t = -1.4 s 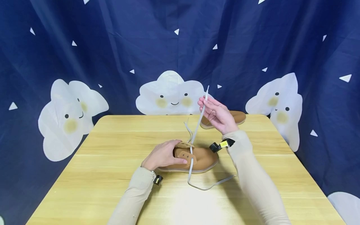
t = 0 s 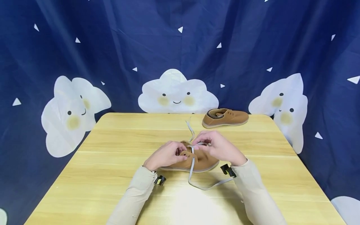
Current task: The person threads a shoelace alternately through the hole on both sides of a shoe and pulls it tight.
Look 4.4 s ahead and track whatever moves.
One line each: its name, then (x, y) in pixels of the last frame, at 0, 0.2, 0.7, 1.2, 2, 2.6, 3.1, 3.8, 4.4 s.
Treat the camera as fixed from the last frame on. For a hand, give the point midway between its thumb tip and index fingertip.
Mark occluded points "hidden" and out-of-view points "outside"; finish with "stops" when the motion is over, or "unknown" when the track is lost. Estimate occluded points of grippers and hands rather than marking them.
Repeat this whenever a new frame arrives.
light gray shoelace: (193, 154) (193, 154) (193, 158) (193, 161) (191, 167) (193, 161) (193, 159) (192, 155) (192, 154)
left hand: (186, 157) (186, 157) (186, 157) (186, 157) (187, 156) (187, 149) (181, 136) (174, 127) (163, 135)
right hand: (193, 148) (195, 153) (198, 160) (196, 161) (192, 165) (205, 159) (204, 164) stops

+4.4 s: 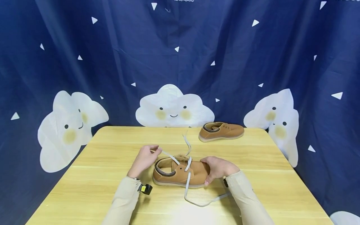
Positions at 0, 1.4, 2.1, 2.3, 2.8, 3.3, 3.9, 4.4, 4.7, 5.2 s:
light gray shoelace: (188, 166) (188, 167) (191, 164) (194, 164) (191, 158) (189, 158) (188, 161) (190, 162) stops
left hand: (159, 147) (194, 191) (190, 155) (186, 150) (193, 160) (190, 157) (188, 150) (191, 150) (194, 153) (180, 157)
right hand: (201, 176) (202, 176) (189, 164) (188, 158) (188, 140) (190, 123) (188, 145) (189, 154) (192, 145) (189, 147)

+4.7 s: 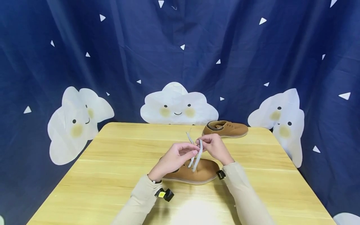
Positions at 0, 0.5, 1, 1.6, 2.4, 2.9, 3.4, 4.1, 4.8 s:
left hand: (197, 151) (184, 154) (185, 157) (187, 157) (182, 163) (180, 174) (179, 176) (176, 183) (176, 177)
right hand: (195, 143) (193, 145) (189, 148) (190, 152) (202, 169) (198, 158) (194, 151) (196, 147) (199, 168)

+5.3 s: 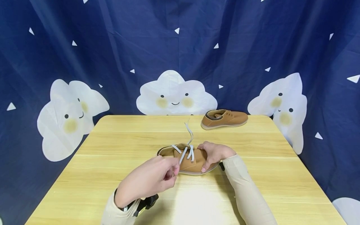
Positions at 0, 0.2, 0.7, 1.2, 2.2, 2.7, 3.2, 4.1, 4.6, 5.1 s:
light gray shoelace: (191, 153) (190, 152) (191, 152) (191, 152) (189, 151) (183, 150) (185, 148) (190, 150) (190, 154) (189, 155)
left hand: (173, 178) (172, 179) (172, 178) (171, 178) (171, 175) (172, 173) (173, 149) (181, 158) stops
right hand: (198, 162) (198, 162) (190, 149) (193, 152) (192, 149) (176, 169) (184, 149) (186, 143) (185, 150) (187, 154)

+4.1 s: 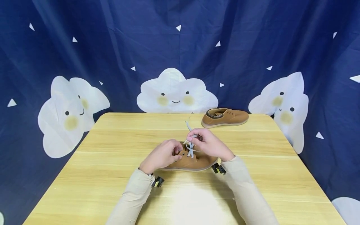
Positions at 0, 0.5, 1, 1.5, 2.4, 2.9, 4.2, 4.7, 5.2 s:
left hand: (181, 156) (181, 157) (180, 157) (180, 154) (176, 165) (169, 176) (181, 161) (178, 159) (178, 159)
right hand: (187, 141) (186, 148) (188, 153) (185, 150) (197, 156) (198, 155) (195, 145) (185, 150) (186, 151)

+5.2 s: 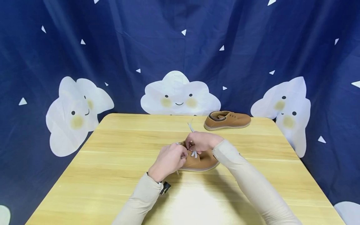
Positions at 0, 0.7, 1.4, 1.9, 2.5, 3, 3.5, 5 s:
left hand: (182, 160) (183, 168) (180, 170) (169, 138) (172, 135) (168, 129) (165, 124) (184, 142)
right hand: (189, 152) (194, 143) (201, 156) (201, 156) (201, 156) (201, 156) (201, 155) (189, 144)

